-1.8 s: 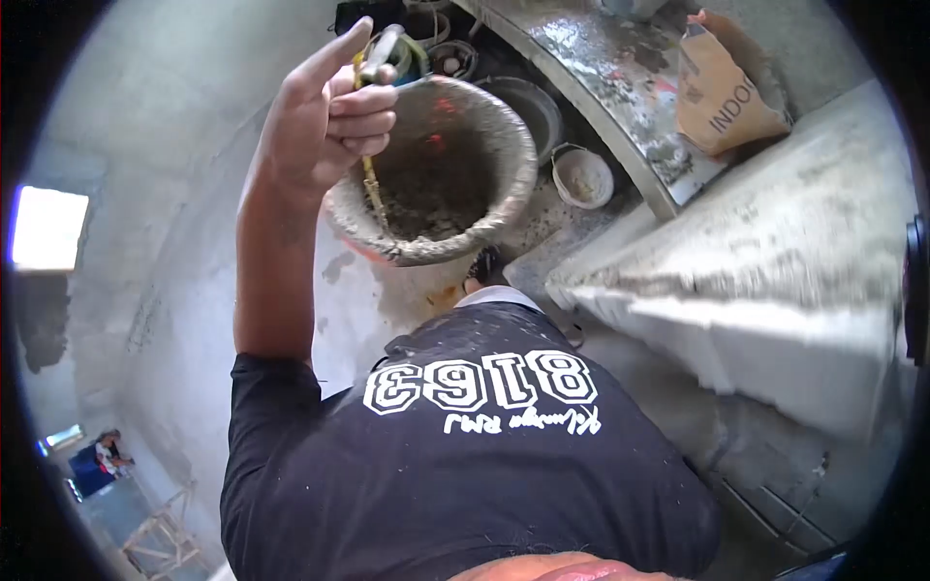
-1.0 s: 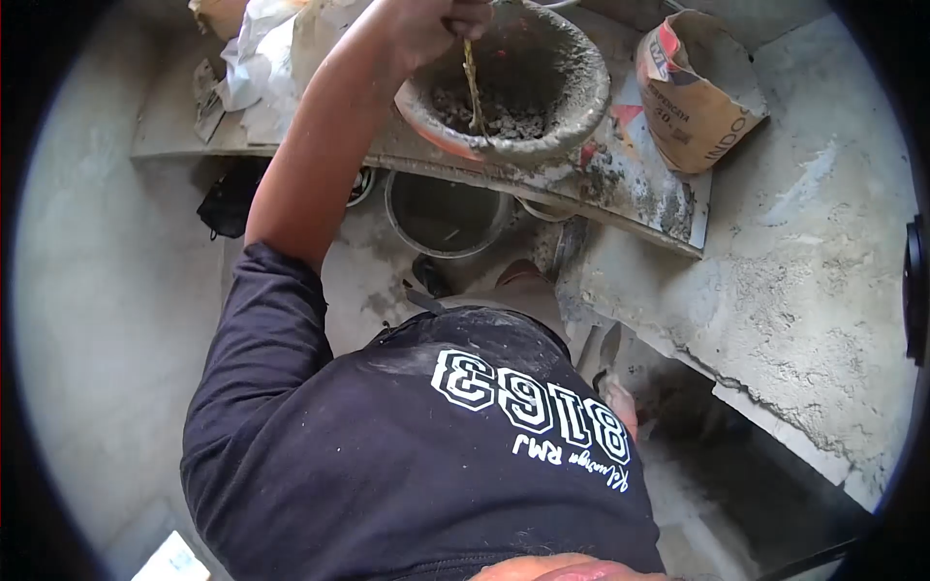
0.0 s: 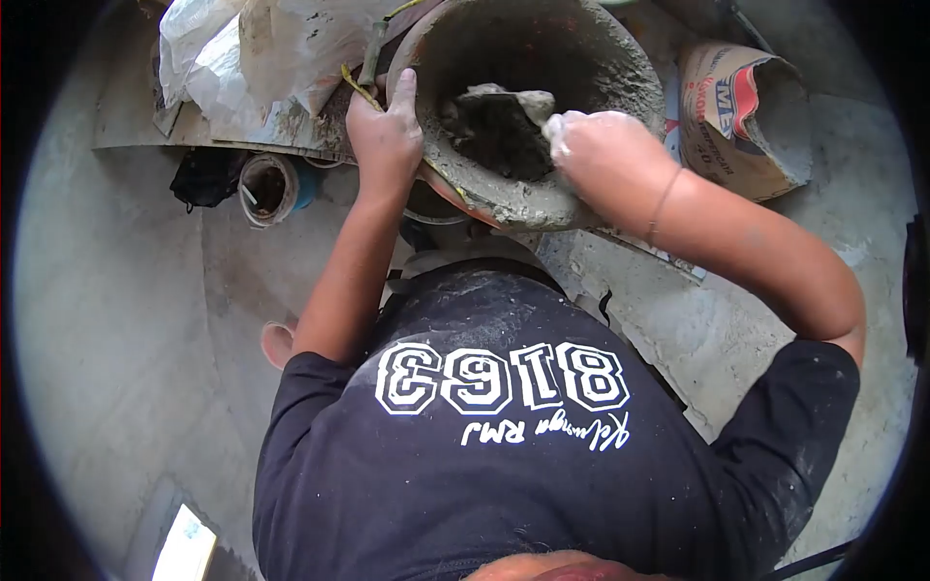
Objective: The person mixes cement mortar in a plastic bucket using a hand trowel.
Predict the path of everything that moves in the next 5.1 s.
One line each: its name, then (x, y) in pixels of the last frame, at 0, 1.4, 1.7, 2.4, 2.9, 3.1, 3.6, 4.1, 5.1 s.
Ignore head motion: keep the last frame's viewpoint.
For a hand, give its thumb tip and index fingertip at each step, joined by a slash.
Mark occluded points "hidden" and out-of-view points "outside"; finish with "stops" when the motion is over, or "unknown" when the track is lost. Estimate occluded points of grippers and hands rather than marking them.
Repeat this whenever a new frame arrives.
mortar-crusted orange bucket with yellow handle: (516, 113) (532, 102) (531, 99) (518, 97) (521, 93) (521, 98) (533, 106) stops
hand trowel with wooden handle: (523, 107) (653, 73) (663, 122) (627, 72) (631, 81) (713, 110) (720, 121) (567, 103) (589, 107)
left hand: (410, 71)/(406, 77) (411, 69)/(406, 72) (418, 62)/(405, 59) (416, 65)/(382, 48) (414, 66)/(372, 45) (417, 64)/(377, 45) (411, 64)/(373, 50) (415, 55)/(363, 31) outside
right hand: (582, 156)/(582, 158) (719, 157)/(702, 128) (709, 221)/(684, 197) (703, 216)/(714, 181) (689, 210)/(700, 182) (749, 223)/(739, 197) (756, 220)/(752, 182) (620, 131)/(622, 123) outside

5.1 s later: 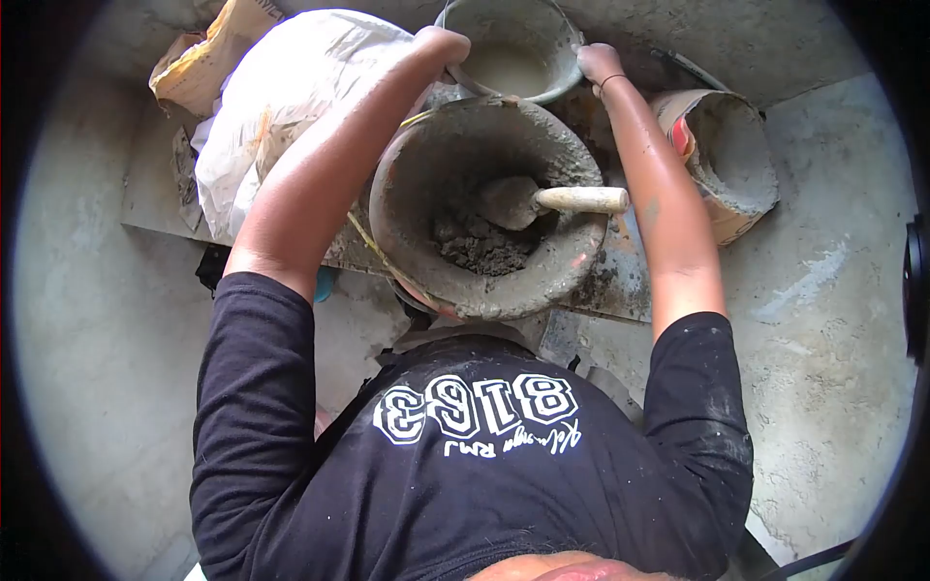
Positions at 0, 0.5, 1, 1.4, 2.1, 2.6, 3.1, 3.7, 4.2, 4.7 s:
gray-green water bucket with wire handle: (509, 46) (558, 54) (546, 72) (543, 73) (540, 81) (543, 81) (544, 84) (542, 84) (549, 81) (553, 63)
left hand: (465, 51)/(460, 63) (471, 22)/(473, 27) (460, 47)/(455, 27) (454, 58)/(443, 26) (449, 70)/(435, 39) (448, 75)/(435, 44) (446, 80)/(433, 48) (445, 84)/(432, 51) (445, 76)/(432, 41) (472, 30)/(467, 35)
right hand: (566, 45)/(577, 55) (637, 30)/(628, 33) (639, 56)/(635, 40) (642, 70)/(643, 49) (640, 81)/(642, 60) (640, 86)/(644, 64) (640, 89)/(646, 65) (637, 94)/(645, 67) (642, 81)/(647, 59) (623, 45)/(618, 47)

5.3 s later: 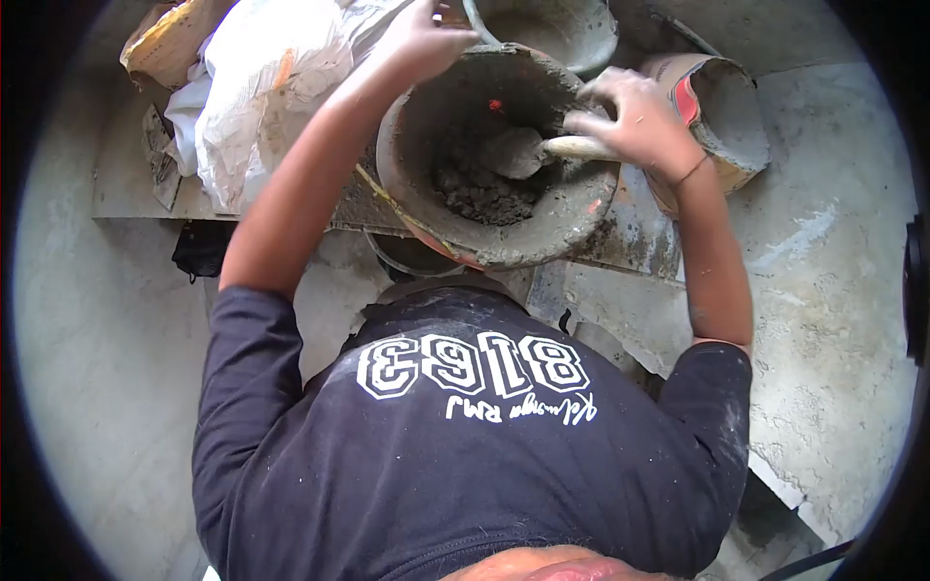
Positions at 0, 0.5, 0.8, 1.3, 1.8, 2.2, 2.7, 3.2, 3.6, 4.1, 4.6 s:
hand trowel with wooden handle: (545, 150) (541, 126) (536, 121) (621, 86) (784, 141) (758, 147) (732, 144) (720, 132) (722, 128) (749, 138) (746, 135)
left hand: (464, 23)/(455, 6) (397, 133)/(363, 91) (397, 140)/(365, 94) (398, 137)/(377, 97) stops
right hand: (573, 123)/(586, 95) (579, 137)/(586, 128) (579, 145)/(598, 134) (658, 160)/(672, 151) (796, 173)/(803, 179) (782, 168)/(781, 164) (744, 145)/(757, 158) (728, 115)/(731, 134) (743, 123)/(735, 133) (773, 146)/(762, 151) (783, 159)/(759, 158)

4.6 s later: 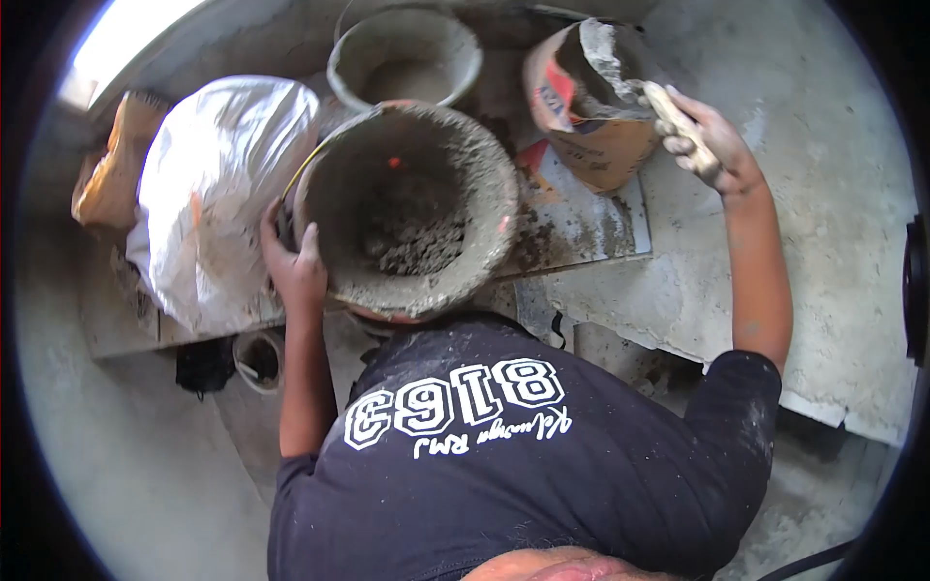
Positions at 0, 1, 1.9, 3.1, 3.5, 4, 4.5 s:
hand trowel with wooden handle: (628, 84) (454, 196) (430, 230) (445, 183) stops
gray-green water bucket with wire handle: (404, 61) (404, 61) (404, 61) (404, 61) (402, 59) (413, 43) (387, 68)
left hand: (309, 226)/(280, 201) (306, 226)/(280, 203) (307, 230)/(284, 205) (301, 201)/(270, 174) (345, 82)/(340, 97) (354, 54)/(349, 62) (275, 69)/(274, 62)
right hand: (670, 89)/(646, 102) (494, 224)/(488, 221) (465, 251)/(458, 224) (444, 92)/(461, 62) (455, 51)/(481, 51) (470, 13)/(480, 22) outside

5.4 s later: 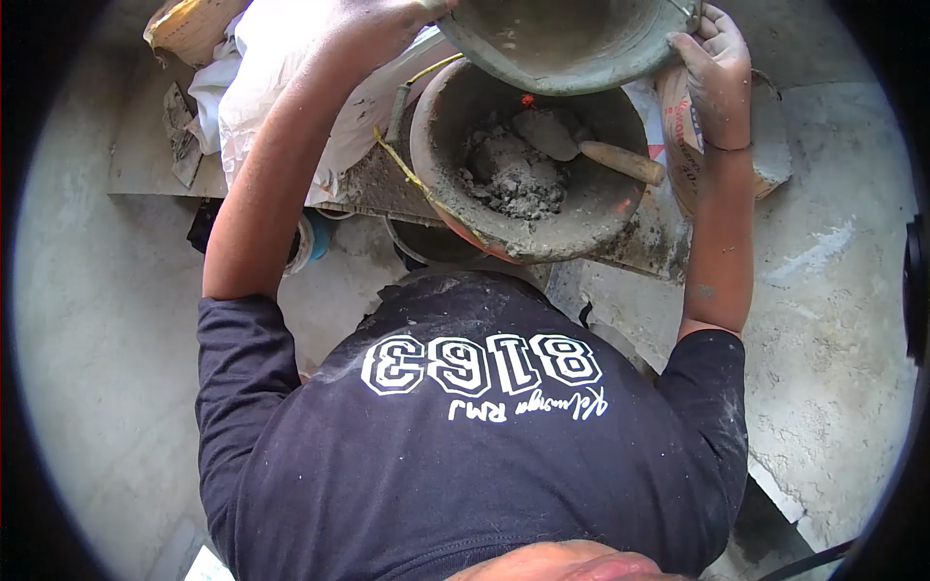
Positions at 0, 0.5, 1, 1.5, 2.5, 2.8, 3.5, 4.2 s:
hand trowel with wooden handle: (578, 145) (578, 145) (578, 145) (578, 145) (578, 145) (578, 145) (561, 137) (541, 155)
left hand: outside (456, 8)/outside (460, 21)/outside (460, 24)/outside unknown
right hand: (675, 34)/outside (669, 24)/(684, 4) (677, 43)/(685, 17) (675, 49)/(684, 18) unknown

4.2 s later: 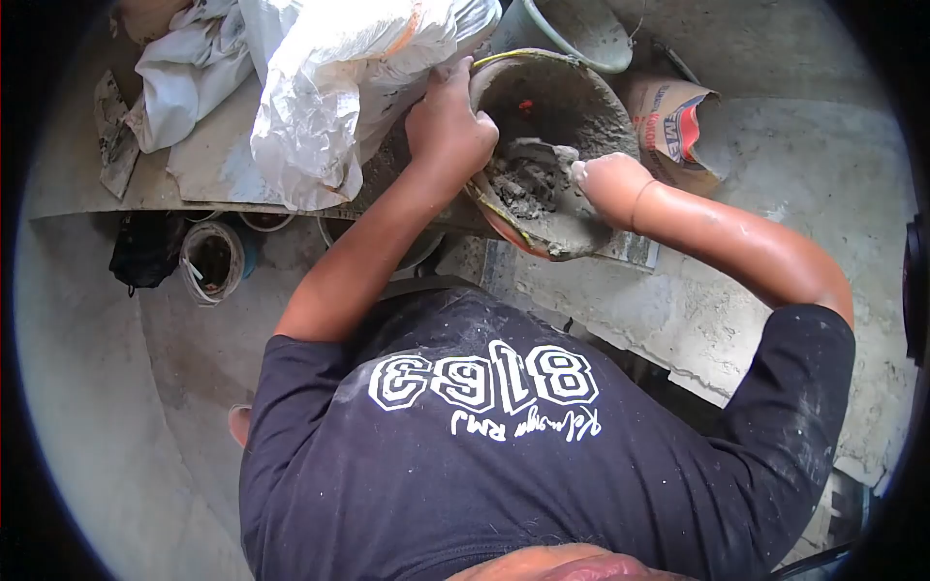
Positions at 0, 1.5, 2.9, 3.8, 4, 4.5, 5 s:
mortar-crusted orange bucket with yellow handle: (549, 153) (549, 159) (582, 179) (546, 135) (572, 161) (556, 162) (513, 163)
hand trowel with wooden handle: (557, 160) (563, 169) (624, 171) (581, 153) (589, 174) (572, 143) (564, 182)
left hand: (479, 114)/(464, 60) (493, 118)/(466, 80) (562, 106)/(566, 72) (467, 145)/(444, 119) (489, 142)/(484, 118) (474, 117)/(472, 91) (432, 110)/(415, 90)
right hand: (594, 193)/(588, 182) (556, 173)/(565, 180) (654, 193)/(651, 196) (589, 180)/(590, 181) (602, 209)/(601, 212) (595, 169)/(596, 170) (600, 170)/(598, 181)

